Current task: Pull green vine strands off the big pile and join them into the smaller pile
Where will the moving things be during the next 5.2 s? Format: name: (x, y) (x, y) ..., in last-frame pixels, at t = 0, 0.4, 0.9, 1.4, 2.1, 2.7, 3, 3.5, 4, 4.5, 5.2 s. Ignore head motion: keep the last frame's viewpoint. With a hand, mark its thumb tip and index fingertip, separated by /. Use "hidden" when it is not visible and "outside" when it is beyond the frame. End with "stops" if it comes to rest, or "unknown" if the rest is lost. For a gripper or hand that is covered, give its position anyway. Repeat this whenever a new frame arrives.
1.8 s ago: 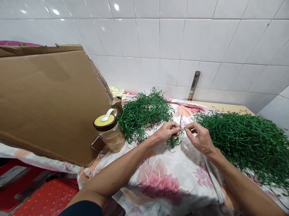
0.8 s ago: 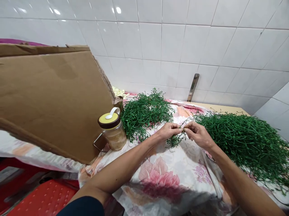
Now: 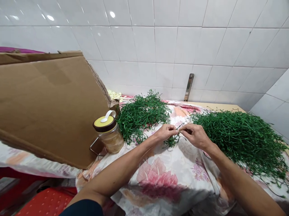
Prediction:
left hand: (181, 132)/(173, 135) (179, 131)/(172, 132) (181, 131)/(176, 134) (179, 125)/(174, 128) (180, 127)/(176, 130) (180, 127)/(175, 132) (180, 126)/(174, 132) (180, 127)/(178, 131) (179, 126)/(176, 129) (180, 128)/(176, 130) (178, 130)/(176, 134)
right hand: (181, 131)/(180, 133) (181, 131)/(179, 132) (190, 124)/(188, 125) (203, 118)/(201, 109) (180, 129)/(180, 130) (182, 127)/(184, 130) (182, 128)/(182, 131) (181, 128)/(182, 131) (181, 128)/(182, 131) (180, 129)/(180, 130) (181, 130)/(180, 133)

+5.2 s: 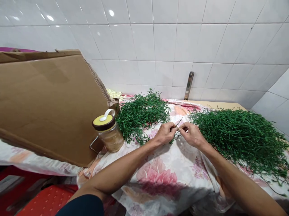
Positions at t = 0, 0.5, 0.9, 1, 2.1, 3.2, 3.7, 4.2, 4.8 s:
left hand: (177, 129)/(175, 133) (176, 129)/(176, 132) (174, 124)/(173, 128) (175, 124)/(174, 128) (177, 123)/(174, 127) (177, 123)/(175, 131) (179, 124)/(177, 128) (178, 122)/(175, 127) (179, 124)/(178, 124)
right hand: (180, 129)/(180, 131) (184, 126)/(185, 128) (200, 112)/(200, 114) (203, 111)/(202, 112) (178, 128)/(180, 130) (179, 127)/(178, 129) (178, 126)/(178, 126) stops

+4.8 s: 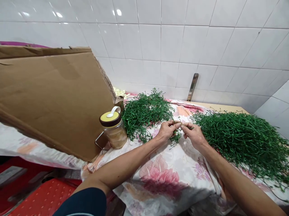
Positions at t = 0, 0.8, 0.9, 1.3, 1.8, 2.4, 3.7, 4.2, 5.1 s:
small bunch of green vine strands: (175, 136) (176, 138) (176, 138) (175, 139) (175, 138) (178, 136) (179, 125) (183, 129) (183, 131)
left hand: (183, 124)/(181, 124) (184, 128)/(182, 131) (185, 128)/(182, 133) (186, 131)/(182, 137) (185, 127)/(182, 133) (180, 128)/(178, 132) (166, 107)/(171, 114) (181, 121)/(177, 123) (181, 124)/(180, 124)
right hand: (181, 126)/(180, 127) (206, 114)/(205, 111) (206, 115)/(206, 109) (184, 130)/(183, 134) (185, 128)/(185, 130) (186, 130)/(185, 130) (182, 128)/(184, 129) (184, 125)/(185, 127) (184, 126)/(186, 129)

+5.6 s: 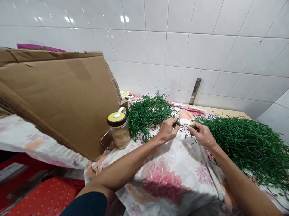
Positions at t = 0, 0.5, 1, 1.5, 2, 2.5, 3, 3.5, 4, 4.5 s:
small bunch of green vine strands: (186, 131) (185, 134) (185, 134) (186, 134) (185, 136) (183, 134) (183, 137) (183, 137) (183, 138) (182, 140)
left hand: (178, 126)/(179, 126) (185, 129)/(183, 130) (182, 131)/(182, 132) (186, 134)/(185, 133) (188, 132)/(184, 133) (183, 127)/(181, 130) (186, 132)/(182, 134) (185, 134)/(181, 135) stops
right hand: (188, 127)/(190, 131) (190, 126)/(190, 129) (190, 128)/(191, 126) (192, 130)/(193, 125) (188, 130)/(189, 130) (189, 132)/(187, 129) (191, 131)/(188, 130) (189, 131)/(188, 129) (189, 133)/(188, 128) (189, 132)/(185, 129)

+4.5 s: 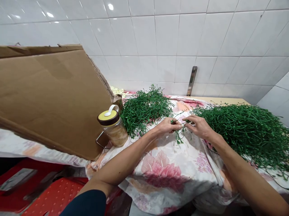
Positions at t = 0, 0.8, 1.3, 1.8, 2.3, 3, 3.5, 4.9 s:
left hand: (183, 127)/(179, 129) (181, 120)/(175, 125) (183, 124)/(178, 128) (181, 125)/(178, 128) (180, 125)/(178, 127) (181, 122)/(175, 126) (182, 122)/(175, 126) (181, 125)/(179, 129)
right hand: (186, 124)/(183, 121) (183, 124)/(181, 123) (181, 126)/(181, 128) (180, 127)/(181, 126) (181, 127)/(184, 127) (182, 126)/(183, 126) (181, 129)/(185, 128) (181, 127)/(184, 129)

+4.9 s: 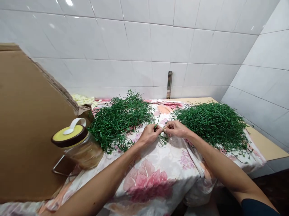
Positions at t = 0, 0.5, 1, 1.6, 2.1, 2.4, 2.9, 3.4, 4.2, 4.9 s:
left hand: (163, 129)/(161, 133) (163, 130)/(160, 135) (161, 130)/(160, 134) (159, 131)/(156, 135) (160, 127)/(159, 133) (161, 127)/(160, 130) (160, 130)/(160, 133) (163, 130)/(161, 134) (161, 132)/(159, 135) (161, 128)/(159, 132)
right hand: (163, 131)/(167, 132) (164, 132)/(166, 133) (164, 131)/(165, 133) (167, 130)/(167, 131) (169, 120)/(170, 120) (163, 126)/(163, 129) (164, 130)/(164, 132) (164, 131)/(165, 133) (164, 131)/(164, 133) (165, 127)/(167, 128)

